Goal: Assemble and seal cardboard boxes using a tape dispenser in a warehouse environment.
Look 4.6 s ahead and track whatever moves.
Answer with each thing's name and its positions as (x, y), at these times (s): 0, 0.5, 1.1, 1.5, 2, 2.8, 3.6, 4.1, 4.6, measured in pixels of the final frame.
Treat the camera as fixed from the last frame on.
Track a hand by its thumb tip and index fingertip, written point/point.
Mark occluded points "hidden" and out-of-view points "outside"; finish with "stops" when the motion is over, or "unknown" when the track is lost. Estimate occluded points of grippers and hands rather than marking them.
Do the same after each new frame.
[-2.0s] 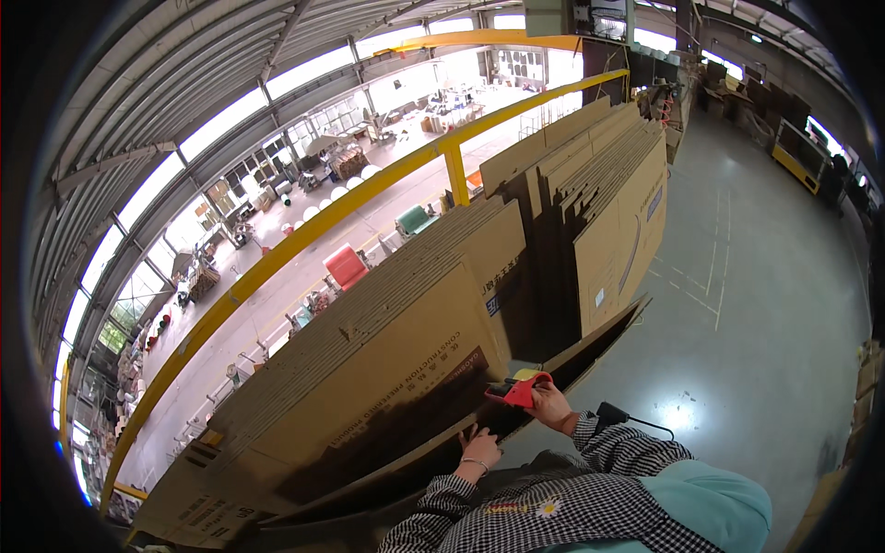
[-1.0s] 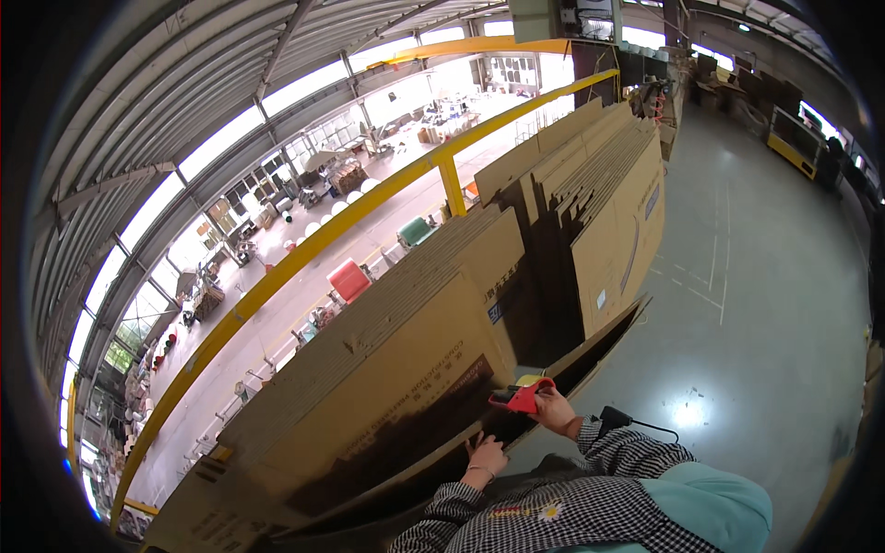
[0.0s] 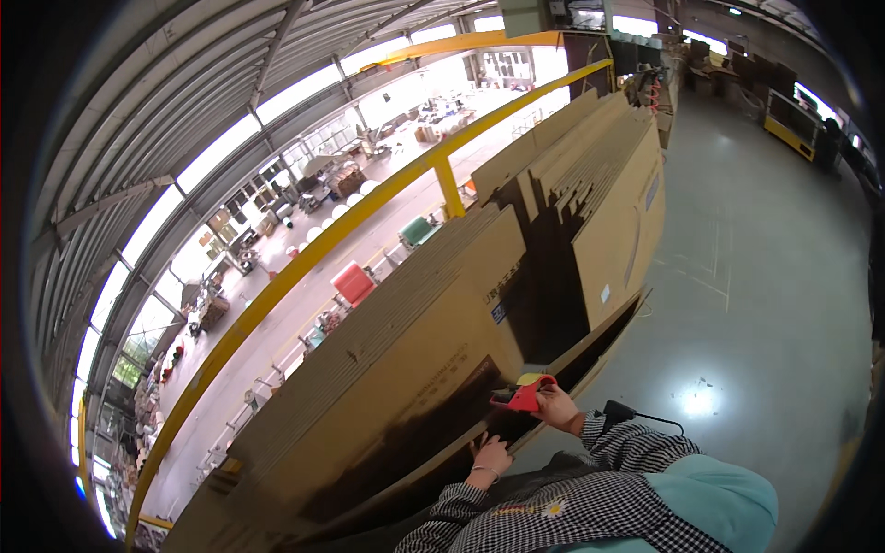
large brown cardboard box: (489, 430) (488, 449) (494, 434) (506, 432) (491, 441) (544, 417) (478, 450) (529, 414) (492, 435)

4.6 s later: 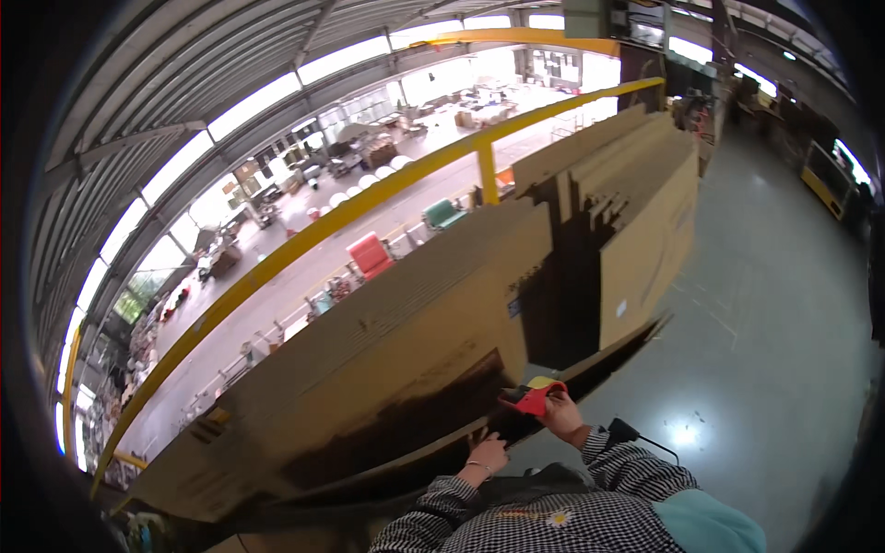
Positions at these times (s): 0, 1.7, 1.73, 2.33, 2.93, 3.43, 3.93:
red tape dispenser: (534, 397) (537, 389) (535, 388) (532, 380) (527, 398) (514, 385) (532, 390)
large brown cardboard box: (487, 431) (461, 446) (458, 448) (444, 451) (456, 449) (464, 437) (442, 460)
left hand: (505, 458)/(503, 446) (496, 467)/(493, 445) (495, 468)/(491, 445) (471, 455)/(470, 450) (476, 473)/(474, 455) (464, 474)/(459, 451) (477, 479)/(474, 455)
right hand: (535, 417)/(536, 400) (542, 411)/(539, 392) (540, 411)/(537, 392) (542, 403)/(536, 375) (531, 416)/(528, 398) (520, 405)/(526, 394) (538, 408)/(529, 386)

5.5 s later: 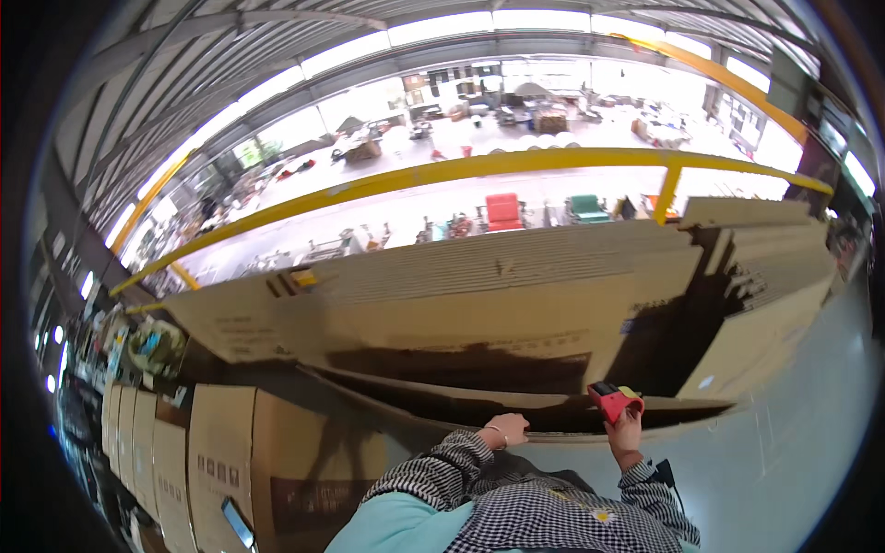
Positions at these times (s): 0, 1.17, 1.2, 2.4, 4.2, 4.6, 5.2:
red tape dispenser: (617, 402) (611, 405) (608, 405) (615, 391) (581, 386) (574, 409) (543, 458)
large brown cardboard box: (512, 413) (535, 416) (534, 417) (449, 423) (541, 543) outside outside
left hand: (527, 440)/(526, 428) (520, 443)/(519, 430) (519, 442)/(519, 431) (516, 437)/(516, 433) outside (667, 547)/(665, 548) outside
right hand: (606, 424)/(618, 407) (602, 422)/(612, 415) (601, 422)/(611, 413) (605, 406)/(617, 383) (594, 391)/(585, 382) (583, 410)/(563, 409) (551, 462)/(552, 445)

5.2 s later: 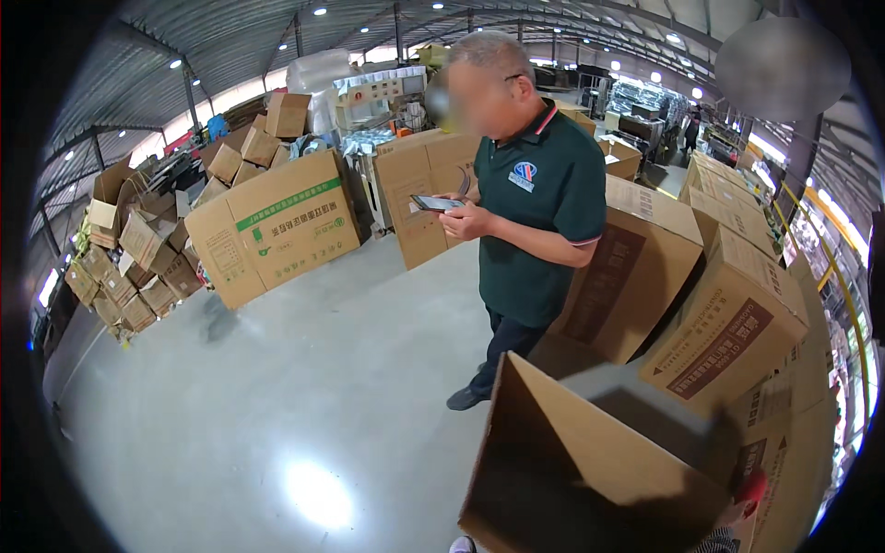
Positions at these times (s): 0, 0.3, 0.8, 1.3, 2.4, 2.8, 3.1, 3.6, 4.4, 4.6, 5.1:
red tape dispenser: (751, 489) (708, 445) (614, 384) (754, 418) (523, 393) (518, 456) (516, 466) (492, 475) (483, 481) (483, 477) (473, 496)
large brown cardboard box: (581, 477) (512, 479) (434, 471) (483, 481) (492, 487) (468, 495) (468, 488) (484, 475) stops
left hand: outside outside (276, 464)/(260, 446) (273, 459)/(277, 445) (372, 511)/(365, 498) (404, 525)/(397, 532) (456, 476)/(456, 453) (481, 447)/(487, 455) (470, 419)/(482, 421) (472, 435)/(486, 441) (463, 462)/(477, 454)
right hand: (739, 497)/(757, 496) (688, 460)/(713, 453) (606, 405)/(624, 389) (740, 433)/(751, 426) (536, 416)/(540, 399) (533, 465)/(528, 457) (527, 482)/(526, 462) (488, 490)/(490, 478) (473, 499)/(489, 481) (475, 493)/(489, 477) (473, 506)/(479, 490)

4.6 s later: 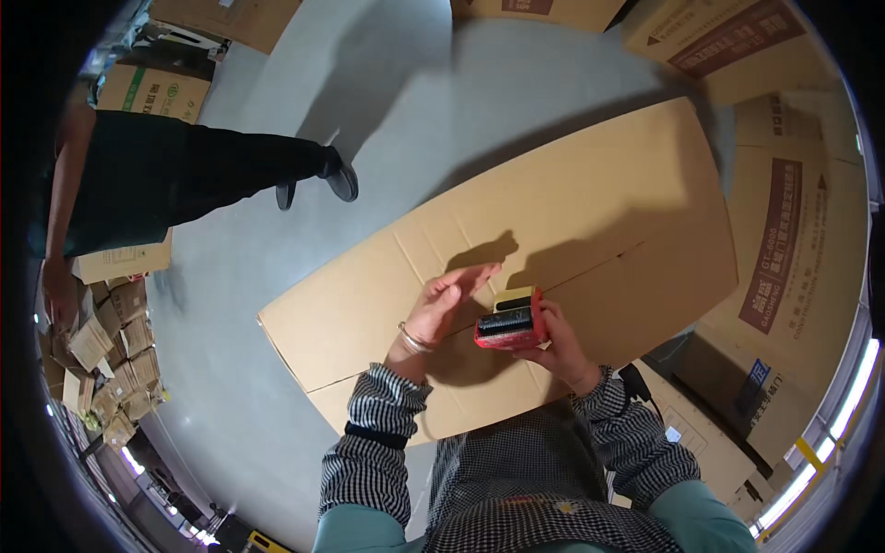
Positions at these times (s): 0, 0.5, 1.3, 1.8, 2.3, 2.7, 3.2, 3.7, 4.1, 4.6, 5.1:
red tape dispenser: (512, 321) (511, 347) (512, 342) (532, 327) (525, 311) (529, 308) (568, 405) (533, 444) (449, 431) (428, 370) (468, 381)
large brown cardboard box: (505, 283) (505, 283) (505, 283) (505, 283) (505, 283) (504, 288) (505, 291) (474, 296) (474, 296) (474, 296) (503, 317)
left hand: (458, 287)/(488, 268) (469, 354)/(486, 315) (501, 373)/(498, 355) (426, 162)/(426, 151) (465, 167)/(456, 167) (485, 324)/(459, 290) (503, 323)/(468, 296) (438, 393)/(447, 372) (402, 435)/(423, 417) (342, 379)/(347, 374) (336, 374)/(346, 374)
right hand: (514, 357)/(521, 317) (518, 363)/(514, 335) (512, 363)/(506, 336) (527, 352)/(539, 334) (526, 326)/(533, 317) (533, 321)/(535, 313) (565, 403)/(570, 400) (538, 458)/(547, 442) (477, 458)/(469, 424) (432, 391)/(436, 356) (486, 407)/(501, 368)

